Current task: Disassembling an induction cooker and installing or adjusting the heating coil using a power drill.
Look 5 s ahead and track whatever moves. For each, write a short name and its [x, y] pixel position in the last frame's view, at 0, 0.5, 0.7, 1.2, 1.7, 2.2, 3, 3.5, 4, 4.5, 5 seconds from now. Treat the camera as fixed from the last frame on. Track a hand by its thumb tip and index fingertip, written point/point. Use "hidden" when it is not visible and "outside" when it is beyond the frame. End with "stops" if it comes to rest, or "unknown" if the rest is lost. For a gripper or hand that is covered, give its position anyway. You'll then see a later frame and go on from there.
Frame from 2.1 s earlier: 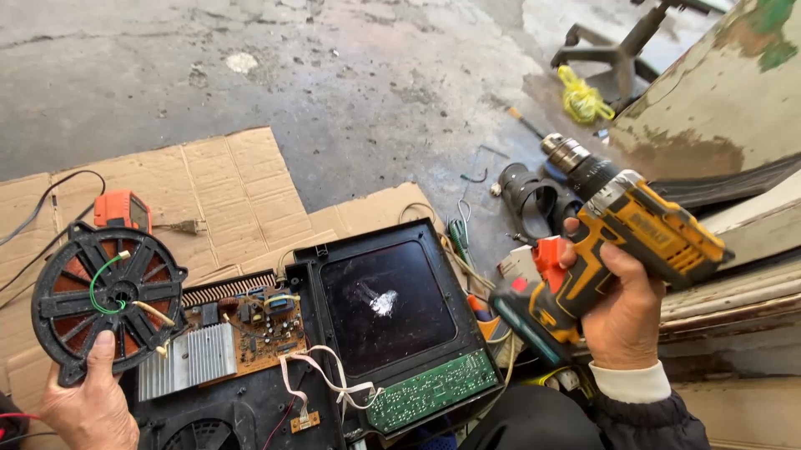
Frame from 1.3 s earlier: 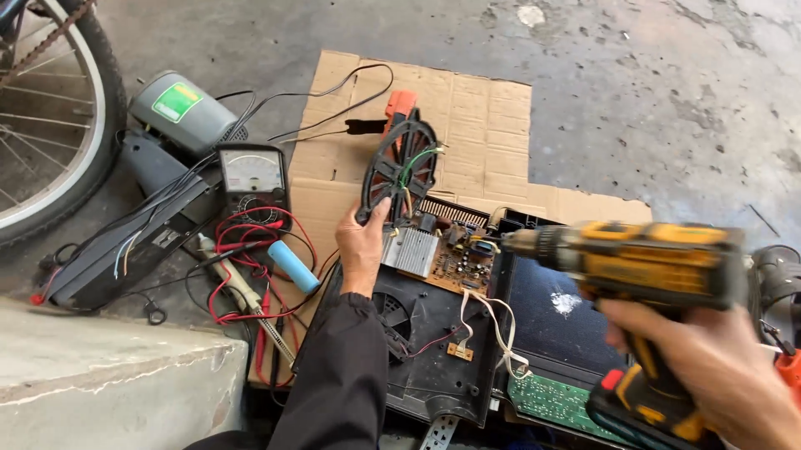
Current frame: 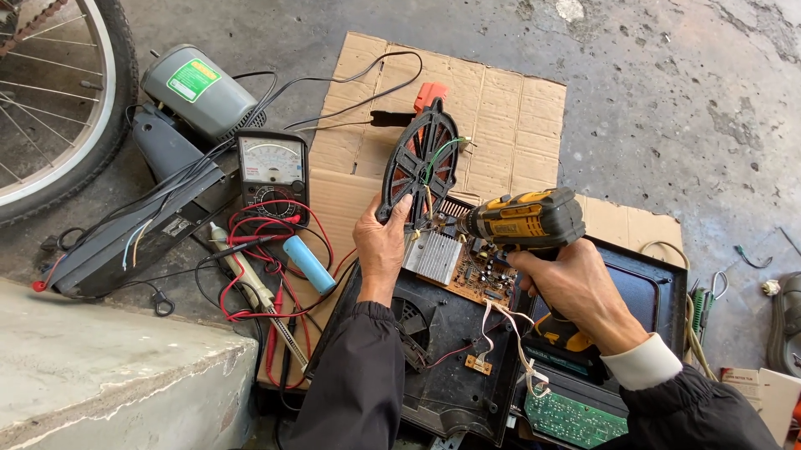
yellow and black cordless drill: [538, 241] [536, 242] [537, 241] [533, 242] [526, 241] [521, 241] [521, 241] [516, 239] [506, 215] [499, 203] [505, 202]
right hand: [500, 257]/[510, 275] [501, 258]/[509, 273] [505, 258]/[511, 274] [499, 262]/[506, 273] [498, 260]/[501, 259] [497, 258]/[499, 252] [490, 259]/[495, 245] [493, 262]/[496, 251] [462, 230]/[476, 228] [469, 224]/[472, 220] [469, 225]/[477, 214]

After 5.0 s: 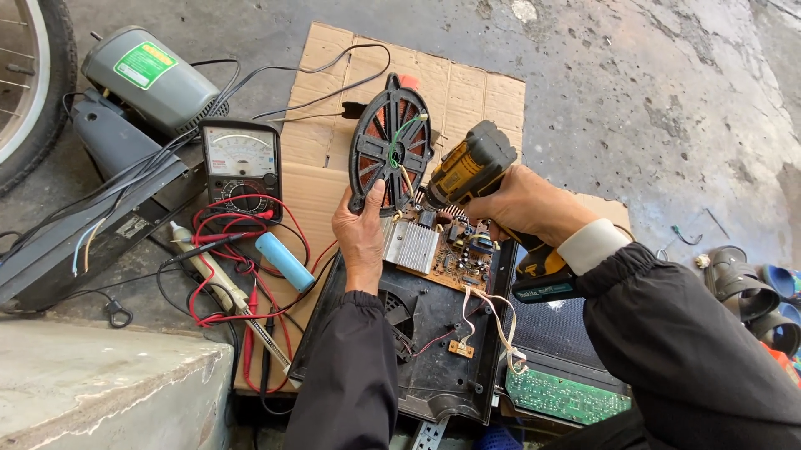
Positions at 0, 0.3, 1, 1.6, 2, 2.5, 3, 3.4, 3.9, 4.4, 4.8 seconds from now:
yellow and black cordless drill: [488, 193] [489, 192] [484, 190] [483, 186] [482, 183] [481, 182] [478, 180] [482, 186] [477, 188] [466, 187] [477, 183]
round copper heating coil in black frame: [390, 146] [394, 141] [387, 143] [387, 142] [387, 142] [385, 144] [384, 143] [390, 134] [380, 136] [378, 143] [373, 150]
left hand: [380, 193]/[376, 189] [379, 189]/[374, 185] [378, 186]/[373, 182] [383, 182]/[378, 178] [382, 181]/[377, 177] [379, 176]/[374, 172] [379, 179]/[375, 173] [380, 169]/[376, 165] [370, 170]/[364, 162] [368, 178]/[358, 169] [365, 186]/[352, 175]

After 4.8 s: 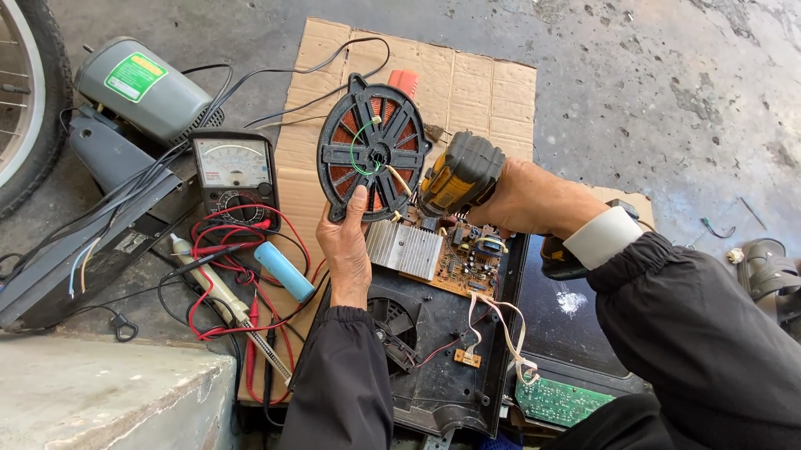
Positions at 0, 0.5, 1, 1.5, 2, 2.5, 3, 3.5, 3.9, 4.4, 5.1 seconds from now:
yellow and black cordless drill: [481, 185] [479, 186] [478, 184] [505, 173] [602, 292] [549, 343] [467, 369] [458, 368] [467, 376] [461, 367] [461, 367]
round copper heating coil in black frame: [372, 151] [374, 152] [375, 152] [375, 159] [375, 165] [368, 167] [372, 167] [365, 169] [371, 173] [359, 162] [363, 160]
left hand: [365, 190]/[351, 178] [365, 191]/[350, 180] [365, 192]/[351, 180] [366, 199]/[351, 187] [364, 204]/[369, 222] [357, 207]/[353, 199] [358, 206]/[357, 230] [353, 208]/[359, 221] [357, 211]/[360, 234] [353, 202]/[342, 194] [353, 208]/[342, 201]
right hand: [463, 217]/[457, 206] [455, 219]/[452, 209] [463, 215]/[455, 199] [475, 206]/[477, 173] [591, 277]/[583, 259] [545, 333]/[531, 315] [457, 386]/[443, 372] [445, 386]/[437, 374] [493, 379]/[495, 369] [433, 247]/[424, 244] [432, 295]/[422, 291]

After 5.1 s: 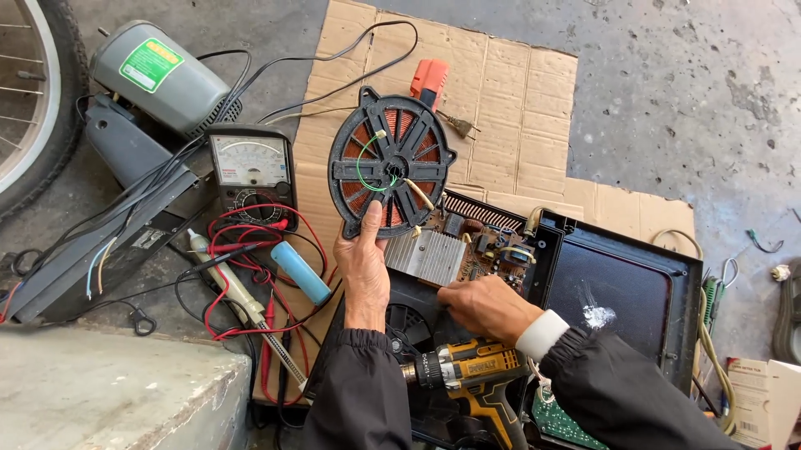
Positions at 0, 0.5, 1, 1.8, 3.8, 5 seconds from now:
yellow and black cordless drill: [482, 387] [482, 387] [482, 387] [482, 387] [613, 341] [562, 205]
round copper heating coil in black frame: [389, 165] [393, 165] [394, 163] [379, 166] [389, 169] [404, 154]
left hand: [377, 216]/[366, 207] [383, 211]/[371, 200] [384, 207]/[373, 198] [375, 207]/[362, 197] [379, 212]/[378, 207] [395, 195]/[390, 187]
right hand: [455, 309]/[444, 304] [453, 221]/[453, 223] [450, 212]/[452, 213] [460, 241]/[453, 231] [597, 375]/[632, 344] [573, 252]/[594, 225]

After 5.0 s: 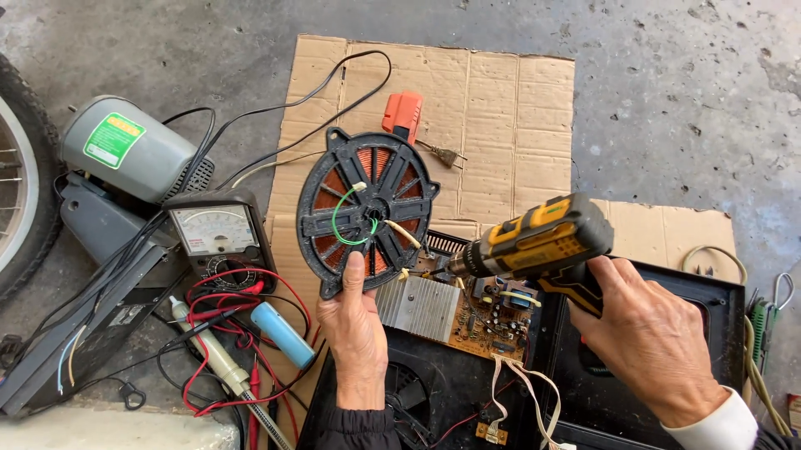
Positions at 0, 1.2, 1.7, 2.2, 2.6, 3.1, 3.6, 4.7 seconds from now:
yellow and black cordless drill: [551, 256] [575, 200] [515, 171] [504, 168] [569, 166] [599, 151] [579, 153] [579, 153]
round copper heating coil in black frame: [365, 211] [362, 217] [360, 219] [356, 218] [354, 220] [354, 227] [356, 229] [433, 207]
left hand: [357, 259]/[355, 247] [353, 265]/[347, 249] [351, 267]/[344, 251] [349, 265]/[340, 249] [348, 267]/[341, 252] [347, 271]/[338, 255] [346, 278]/[356, 266] [415, 242]/[405, 218]
right hand: [573, 305]/[596, 273] [590, 248]/[596, 207] [552, 205]/[534, 167] [549, 201]/[528, 164] [599, 211]/[595, 170] [611, 196]/[615, 161] [602, 200]/[600, 186] outside

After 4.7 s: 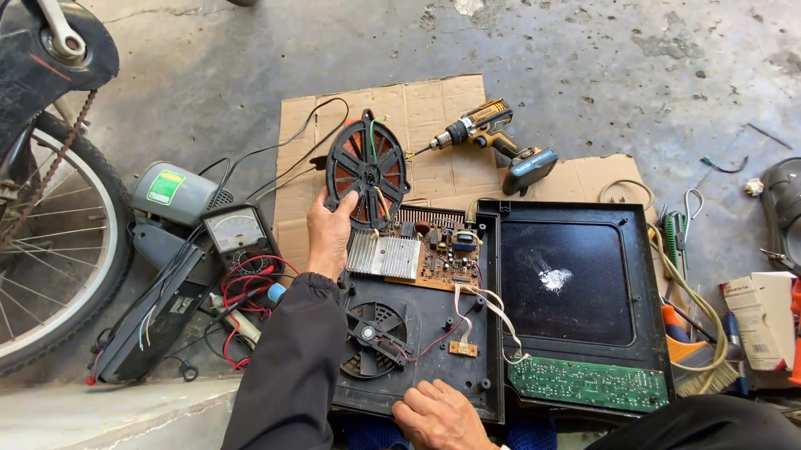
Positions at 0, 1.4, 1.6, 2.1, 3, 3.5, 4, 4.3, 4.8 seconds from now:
round copper heating coil in black frame: [367, 174] [325, 219] [322, 222] [412, 235] [426, 259] [429, 253] [429, 257] [420, 250] [421, 239]
black cooker base with fan and circuit board: [413, 310] [413, 310] [413, 310] [413, 310] [397, 313] [397, 309] [403, 312] [393, 306] [398, 290]
black cooker top cover with green control board: [576, 304] [576, 304] [576, 304] [576, 304] [576, 304] [569, 296] [581, 297] [594, 288] [605, 283]
left hand: [353, 193]/[347, 182] [321, 249]/[305, 243] [321, 250]/[308, 240] [391, 272]/[393, 243] [373, 412]/[367, 417] [398, 402]/[390, 401] [392, 408]/[380, 387] [375, 393]/[383, 373] [385, 362]/[391, 344]
right hand: [398, 401]/[406, 413] [384, 416]/[404, 411] [387, 380]/[395, 373] [486, 242]/[456, 245] [595, 275]/[601, 275] [545, 397]/[528, 362] [532, 391]/[514, 359] [568, 387]/[539, 358] [577, 370]/[550, 339]

